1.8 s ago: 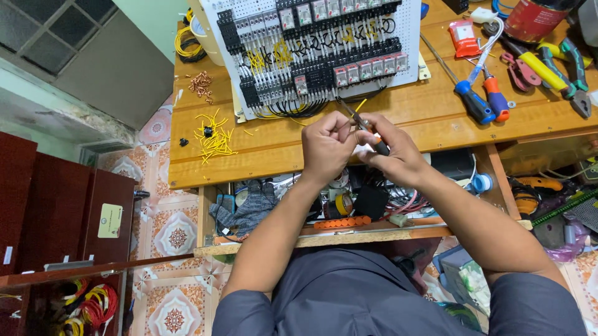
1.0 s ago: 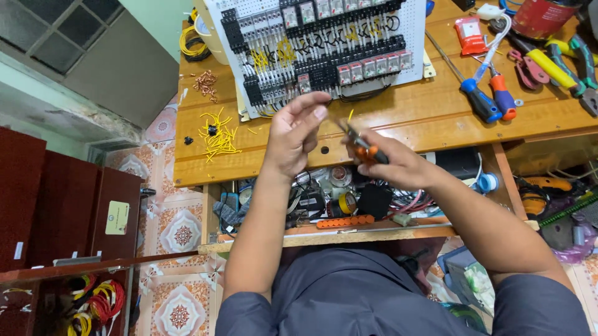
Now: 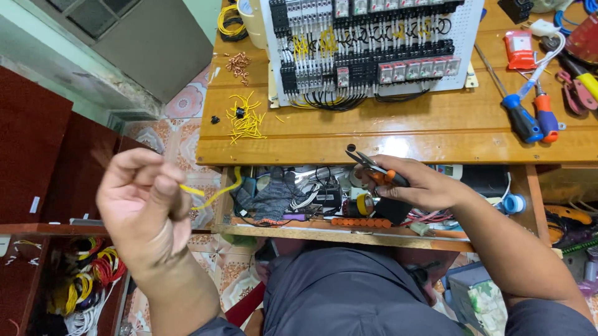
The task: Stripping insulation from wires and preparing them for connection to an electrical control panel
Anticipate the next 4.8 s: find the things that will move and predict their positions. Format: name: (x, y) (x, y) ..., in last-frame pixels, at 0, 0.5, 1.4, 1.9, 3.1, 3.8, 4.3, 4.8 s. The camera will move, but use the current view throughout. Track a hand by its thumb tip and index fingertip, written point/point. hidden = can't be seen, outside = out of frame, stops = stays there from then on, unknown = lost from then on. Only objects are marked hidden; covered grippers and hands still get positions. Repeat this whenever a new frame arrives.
orange and black handled snips: (377, 170) (376, 165) (388, 160) (411, 148) (396, 143) (394, 146) (396, 143) (393, 148)
yellow wire with stripped copper end: (194, 191) (226, 99) (361, 152) (352, 128) (386, 116) (389, 116) (390, 119) (381, 126)
left hand: (167, 177)/(156, 162) (242, 102)/(228, 93) (368, 117)/(362, 113) (296, 39)/(294, 40) (376, 127)/(382, 123) (379, 127)/(379, 128) (377, 126)/(384, 138) (396, 145)/(377, 149)
right hand: (379, 192)/(360, 169) (381, 186)/(361, 169) (362, 181)/(361, 155) (383, 175)/(386, 151) (385, 158)/(381, 126) (382, 161)/(379, 130) (388, 153)/(388, 123) (386, 163)/(382, 133)

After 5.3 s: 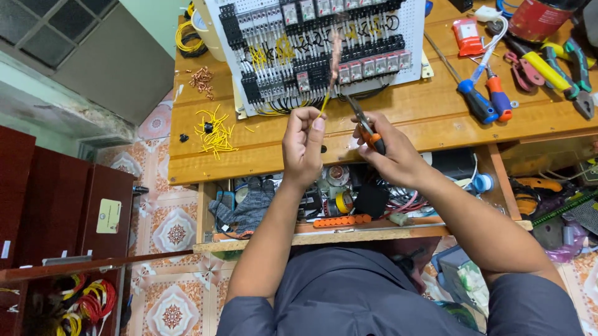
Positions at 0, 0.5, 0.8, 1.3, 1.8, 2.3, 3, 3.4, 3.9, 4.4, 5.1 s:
yellow wire with stripped copper end: (324, 105) (349, 121) (346, 123) (344, 125) (350, 114) (345, 112) (332, 104) (349, 119) (351, 123) (347, 125) (355, 112)
left hand: (318, 120)/(324, 117) (342, 126)/(344, 129) (353, 140)/(344, 133) (359, 133)/(335, 139) (340, 125)/(343, 122) (344, 125)/(344, 119) (328, 117)/(333, 113) (342, 122)/(346, 128) (371, 148)/(352, 134) (362, 131)/(338, 136) (343, 121)/(353, 121)

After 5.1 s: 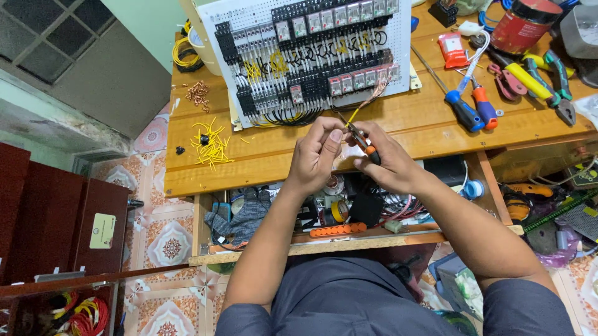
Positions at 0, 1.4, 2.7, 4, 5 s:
yellow wire with stripped copper end: (348, 122) (339, 133) (352, 120) (344, 127) (347, 123)
left hand: (337, 132)/(346, 132) (358, 145)/(334, 150) (343, 128)/(356, 120) (361, 136)/(334, 146) (368, 135)/(344, 135)

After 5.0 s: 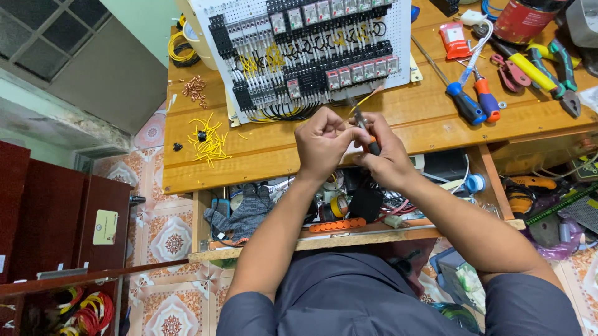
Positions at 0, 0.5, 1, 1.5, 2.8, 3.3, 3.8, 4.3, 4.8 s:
orange and black handled snips: (364, 128) (365, 126) (358, 133) (359, 131) (354, 140) (351, 161) (350, 174) (408, 98) (409, 118)
yellow wire with stripped copper end: (346, 117) (343, 122) (340, 121) (337, 121) (303, 141) (309, 145) (262, 159) (220, 166) (216, 164)
left hand: (368, 128)/(343, 130) (364, 128)/(333, 140) (342, 123)/(346, 127) (366, 127)/(349, 126) (320, 117)/(313, 95) (328, 124)/(331, 104) (270, 128)/(261, 112) (202, 126)/(195, 130) (186, 124)/(182, 119)
right hand: (356, 155)/(350, 117) (353, 155)/(355, 115) (358, 152)/(350, 119) (358, 154)/(351, 123) (357, 163)/(342, 131) (358, 186)/(332, 166) (360, 187)/(333, 177) (413, 115)/(407, 86) (403, 134)/(404, 109)

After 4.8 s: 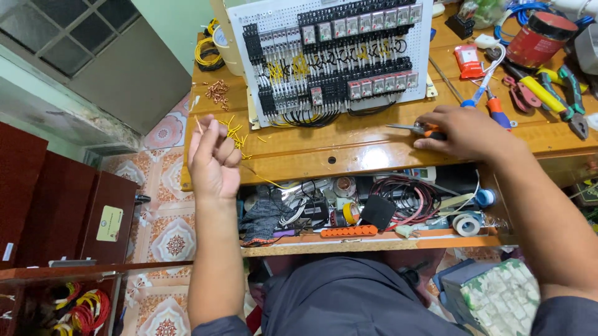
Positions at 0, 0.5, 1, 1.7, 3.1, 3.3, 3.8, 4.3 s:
yellow wire with stripped copper end: (238, 163) (281, 121) (306, 130) (332, 148) (350, 132) (354, 134) (355, 134) (360, 127)
left hand: (215, 124)/(210, 119) (262, 86)/(255, 77) (270, 70)/(260, 60) (328, 140)/(323, 120) (310, 148)/(308, 155) (319, 156)/(321, 161) (312, 156)/(316, 160) (300, 160)/(304, 161)
right hand: (417, 147)/(418, 123) (412, 132)/(418, 108) (317, 156)/(315, 162) (341, 147)/(343, 156) (395, 105)/(395, 104) (400, 96)/(398, 99) (406, 98)/(404, 101) (429, 90)/(426, 95)

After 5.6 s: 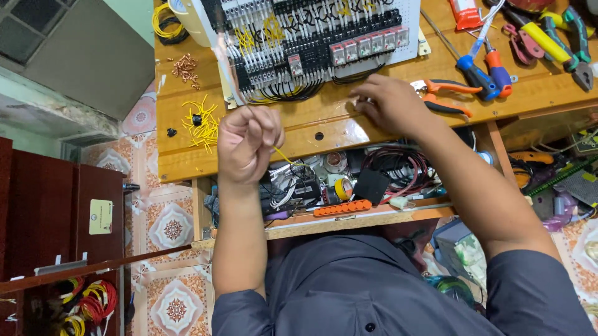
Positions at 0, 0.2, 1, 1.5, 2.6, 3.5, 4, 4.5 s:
yellow wire with stripped copper end: (266, 140) (260, 142) (284, 125) (300, 115) (281, 121) (246, 129) stops
left hand: (257, 122)/(271, 128) (255, 135)/(268, 140) (285, 115)/(293, 118) (312, 122)/(313, 111) (302, 116)/(301, 116) (242, 105)/(241, 107) (229, 105)/(231, 103) (230, 104)/(231, 104)
right hand: (357, 106)/(357, 99) (349, 106)/(350, 96) (346, 104)/(352, 100) (335, 107)/(335, 115) (307, 129)/(306, 125) (340, 109)/(345, 103) (302, 132)/(307, 126) (305, 141)/(309, 129)

